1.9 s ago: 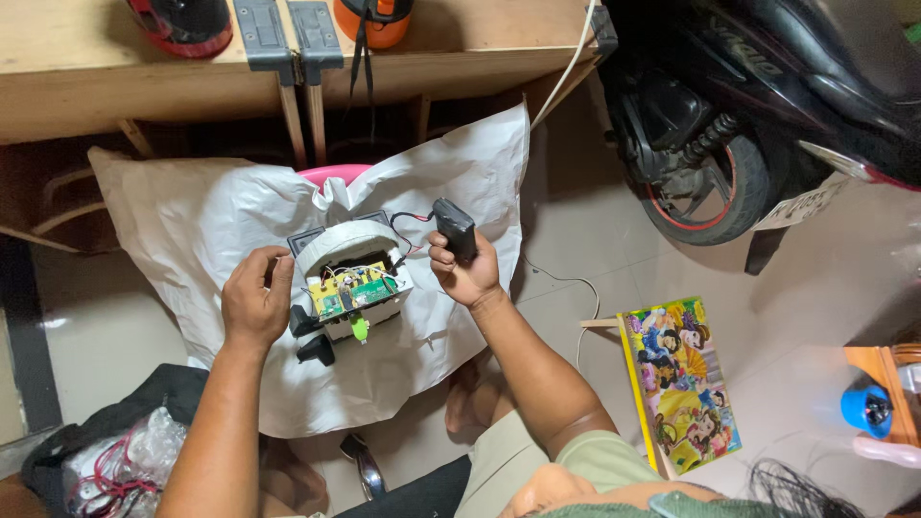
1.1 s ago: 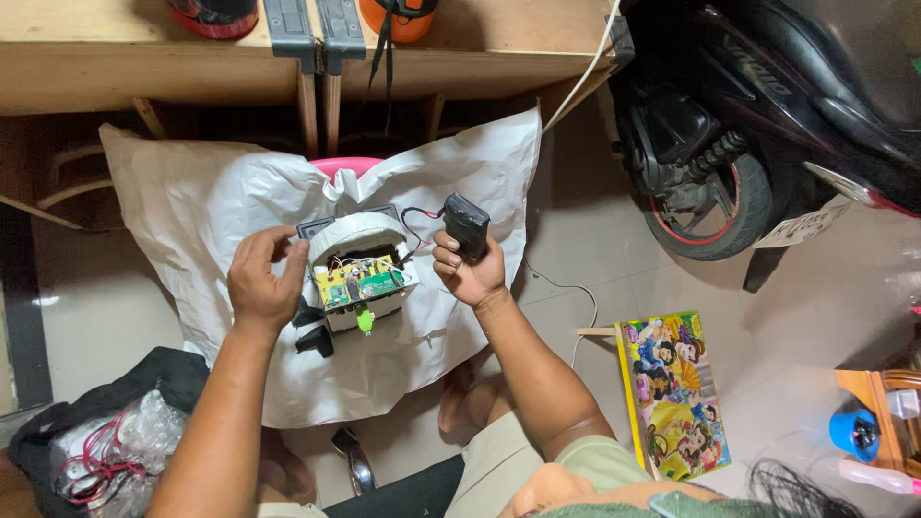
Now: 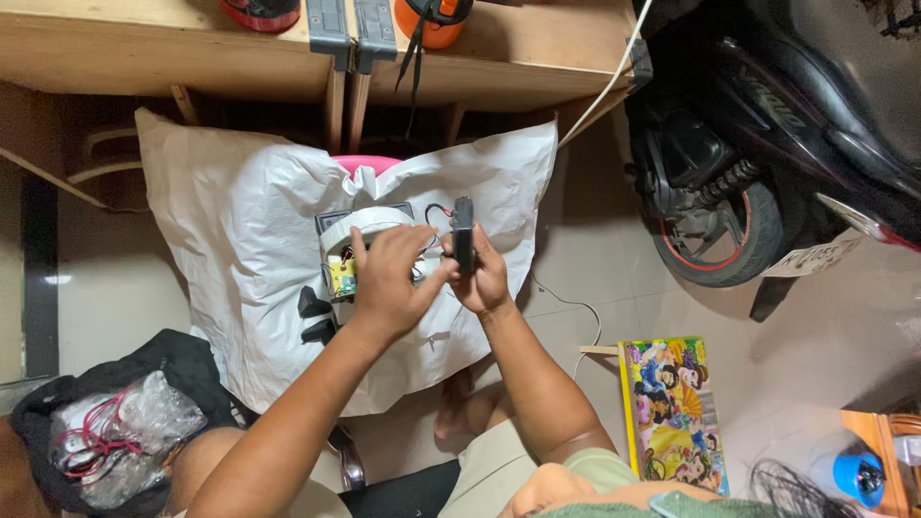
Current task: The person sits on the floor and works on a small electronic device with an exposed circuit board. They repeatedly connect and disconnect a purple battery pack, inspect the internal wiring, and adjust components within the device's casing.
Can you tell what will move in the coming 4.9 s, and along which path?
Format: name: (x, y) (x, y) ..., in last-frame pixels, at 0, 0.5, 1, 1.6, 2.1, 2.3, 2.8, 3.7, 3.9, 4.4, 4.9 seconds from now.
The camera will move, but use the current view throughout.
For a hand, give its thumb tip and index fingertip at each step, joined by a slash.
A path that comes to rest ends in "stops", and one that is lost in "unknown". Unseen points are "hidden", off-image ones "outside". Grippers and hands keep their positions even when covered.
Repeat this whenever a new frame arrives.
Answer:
black battery holder with purple cells: (463, 235) (433, 234) (429, 237) (422, 238) (413, 236) (416, 236) (410, 236) (388, 235) (387, 236) (390, 232) (414, 231)
left hand: (453, 270)/(433, 232) (411, 235)/(407, 214) (407, 231)/(410, 209) (406, 231)/(398, 206) (397, 229)/(393, 203) (400, 230)/(394, 205) (393, 226)/(391, 200) (370, 222)/(373, 194) (370, 221)/(373, 192) (370, 219)/(367, 190) (393, 232)/(383, 206)
right hand: (482, 227)/(456, 222) (461, 257)/(454, 222) (445, 265)/(450, 228) (442, 269)/(447, 235) (447, 266)/(444, 258) (447, 264)/(440, 257) (445, 268)/(437, 256) (462, 242)/(459, 237) (460, 243)/(458, 240) (456, 247)/(454, 241) (445, 259)/(444, 232)

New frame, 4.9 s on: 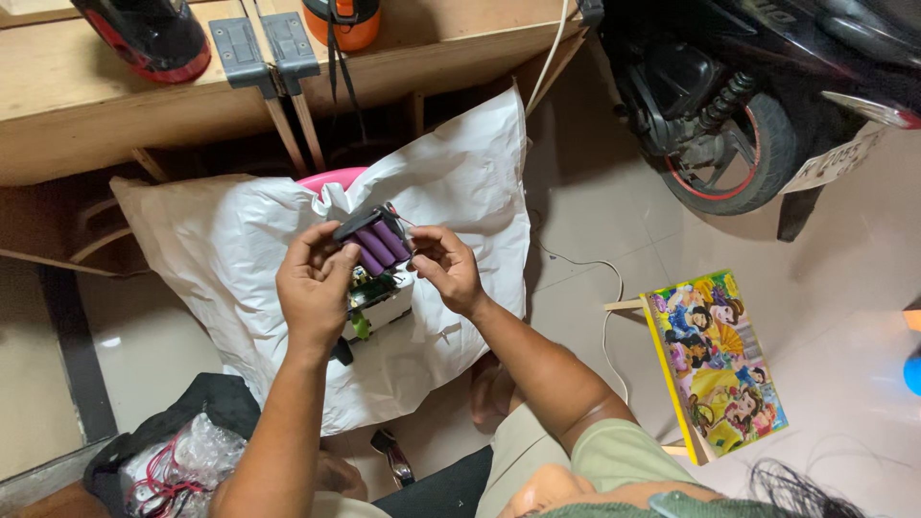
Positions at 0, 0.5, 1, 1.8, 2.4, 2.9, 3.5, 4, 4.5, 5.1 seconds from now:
black battery holder with purple cells: (377, 242) (384, 246) (413, 223) (412, 213) (420, 207) (423, 208) (417, 215) (423, 225) (423, 236) (430, 242)
circuit board with black control panel and green knob: (368, 291) (368, 291) (368, 291) (368, 291) (351, 305) (353, 304) (341, 302) (335, 289) (338, 284) (343, 280)
left hand: (351, 249)/(336, 224) (362, 253)/(348, 231) (318, 251)/(303, 227) (305, 295)/(306, 296) (336, 334)/(321, 323) (332, 328)/(327, 322) (297, 310)/(299, 311) (291, 299)/(295, 304) (292, 295)/(297, 301) (301, 288)/(303, 293)
right hand: (418, 261)/(413, 234) (405, 279)/(408, 237) (438, 237)/(429, 217) (433, 230)/(430, 214) (444, 224)/(439, 210) (445, 223)/(440, 211) (445, 224)/(437, 212) (451, 226)/(440, 207) (447, 236)/(438, 213) (455, 240)/(444, 217)

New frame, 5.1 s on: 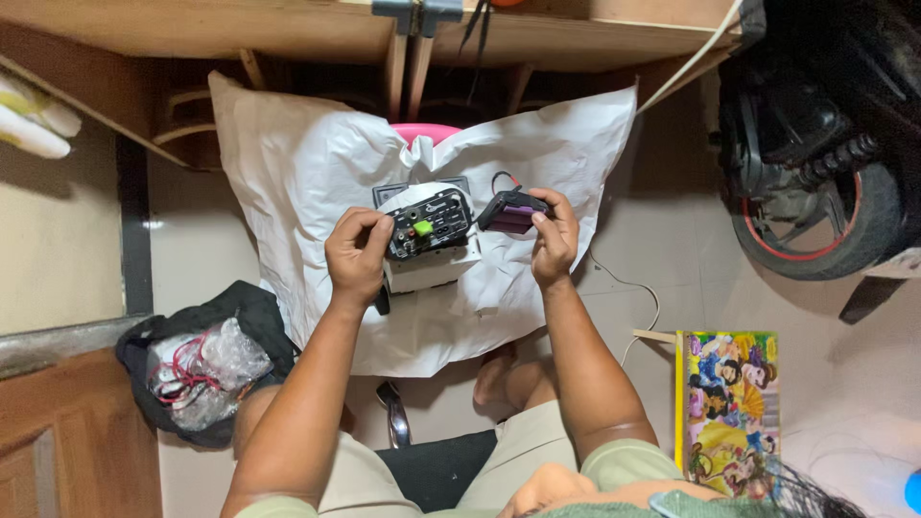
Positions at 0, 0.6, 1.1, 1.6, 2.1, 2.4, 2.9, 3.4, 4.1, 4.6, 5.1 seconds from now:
black battery holder with purple cells: (514, 213) (527, 194) (490, 197) (471, 209) (472, 207) (455, 219) (467, 207) (487, 190) (455, 215) (448, 213) (459, 202)
circuit board with black control panel and green knob: (429, 224) (425, 226) (437, 248) (449, 252) (442, 251) (430, 253) (422, 259) (421, 260) (423, 256) stops
left hand: (388, 221)/(387, 226) (384, 220)/(384, 225) (409, 255)/(409, 249) (431, 274)/(430, 264) (409, 261)/(409, 255) (394, 262)/(387, 241) (391, 268)/(379, 239) (390, 270)/(359, 206) (421, 282)/(391, 204) (420, 271)/(390, 202) (412, 265)/(388, 224)
right hand: (539, 218)/(534, 192) (550, 202)/(541, 185) (511, 211)/(516, 185) (494, 221)/(496, 197) (497, 218)/(497, 196) (478, 231)/(476, 208) (489, 221)/(491, 198) (514, 203)/(509, 189) (474, 226)/(474, 203) (469, 225)/(468, 202) (480, 215)/(483, 192)

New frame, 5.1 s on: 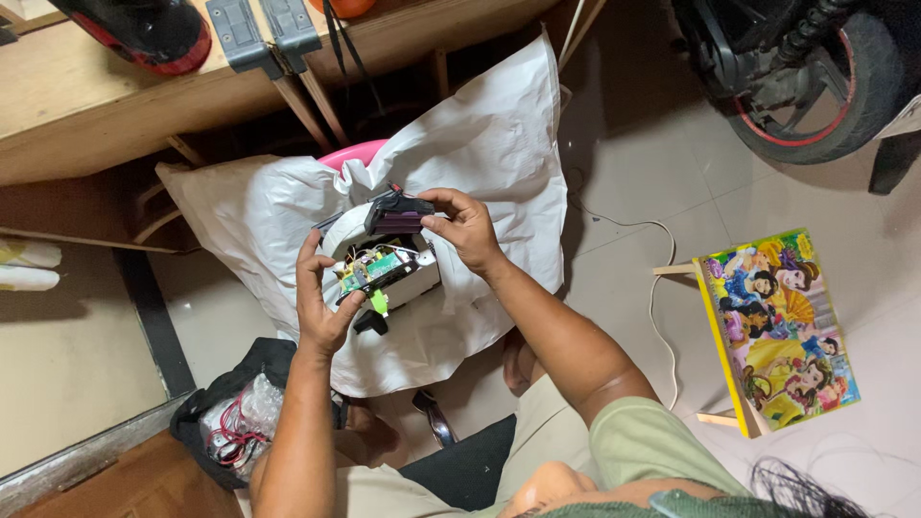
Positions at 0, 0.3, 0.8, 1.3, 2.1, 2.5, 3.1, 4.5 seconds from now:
black battery holder with purple cells: (399, 216) (406, 211) (443, 189) (424, 200) (459, 181) (420, 213) (442, 186) (390, 223)
left hand: (363, 293)/(333, 260) (363, 294)/(332, 258) (366, 287)/(350, 274) (365, 289)/(356, 281) (365, 294)/(360, 282) (362, 297)/(353, 282) (355, 295)/(347, 284) (347, 274)/(347, 271)
right hand: (424, 222)/(420, 199) (431, 215)/(428, 194) (472, 186)/(462, 173) (449, 199)/(442, 180) (487, 182)/(477, 169) (450, 211)/(445, 186) (474, 184)/(466, 165) (420, 230)/(406, 205)

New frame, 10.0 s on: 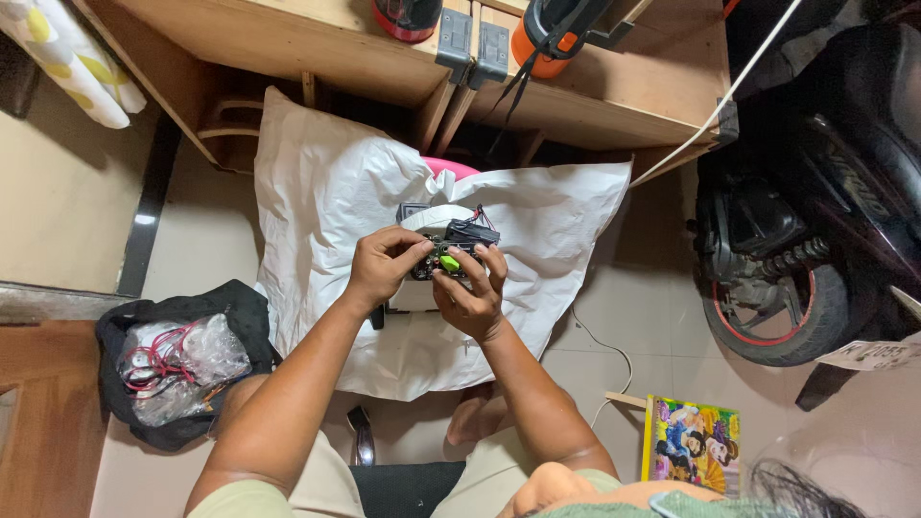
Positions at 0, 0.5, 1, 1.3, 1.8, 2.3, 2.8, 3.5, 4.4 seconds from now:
right hand: (439, 277)/(437, 274) (439, 273)/(437, 272) (441, 273)/(437, 271) (434, 276)/(434, 271) (436, 273)/(435, 271) (436, 274)/(433, 270) (435, 273)/(433, 270) (505, 255)/(519, 242) (512, 248)/(520, 234)

